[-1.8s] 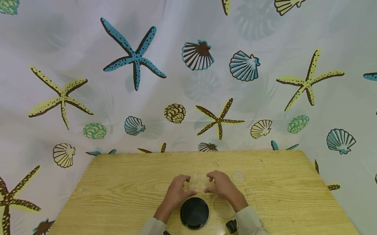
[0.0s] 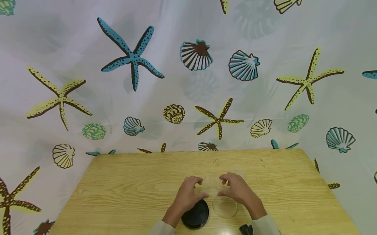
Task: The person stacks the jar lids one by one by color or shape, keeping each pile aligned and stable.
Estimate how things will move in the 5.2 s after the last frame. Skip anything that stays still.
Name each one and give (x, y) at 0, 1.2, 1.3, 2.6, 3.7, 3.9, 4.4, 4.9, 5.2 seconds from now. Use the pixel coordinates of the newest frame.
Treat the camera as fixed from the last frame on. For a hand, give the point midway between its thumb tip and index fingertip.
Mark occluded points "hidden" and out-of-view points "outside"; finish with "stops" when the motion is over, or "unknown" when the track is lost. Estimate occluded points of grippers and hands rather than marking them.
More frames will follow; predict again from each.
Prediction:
medium clear plastic lid: (211, 186) (218, 194) (218, 194) (223, 201) (224, 204) stops
left hand: (195, 179) (200, 186) (201, 187) (205, 193) (206, 196) stops
right hand: (205, 179) (211, 186) (212, 187) (217, 193) (217, 197) stops

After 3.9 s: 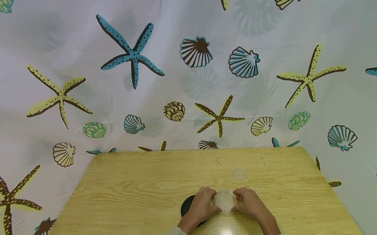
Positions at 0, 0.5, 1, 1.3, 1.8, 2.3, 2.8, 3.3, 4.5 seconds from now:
left hand: (207, 194) (207, 195) (207, 195) (206, 196) (206, 195) (207, 193) (207, 187) (208, 180) (214, 167)
right hand: (218, 194) (218, 195) (217, 196) (217, 196) (218, 196) (217, 194) (218, 191) (220, 186) (226, 171)

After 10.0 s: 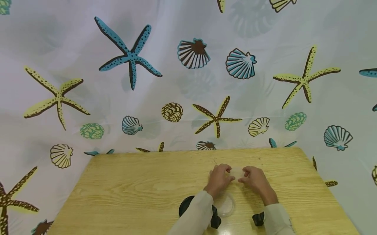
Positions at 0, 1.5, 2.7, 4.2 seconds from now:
small clear plastic lid: (237, 173) (234, 173) (231, 182) (225, 195)
left hand: (219, 167) (217, 168) (213, 175) (208, 187)
right hand: (226, 169) (224, 169) (220, 177) (215, 189)

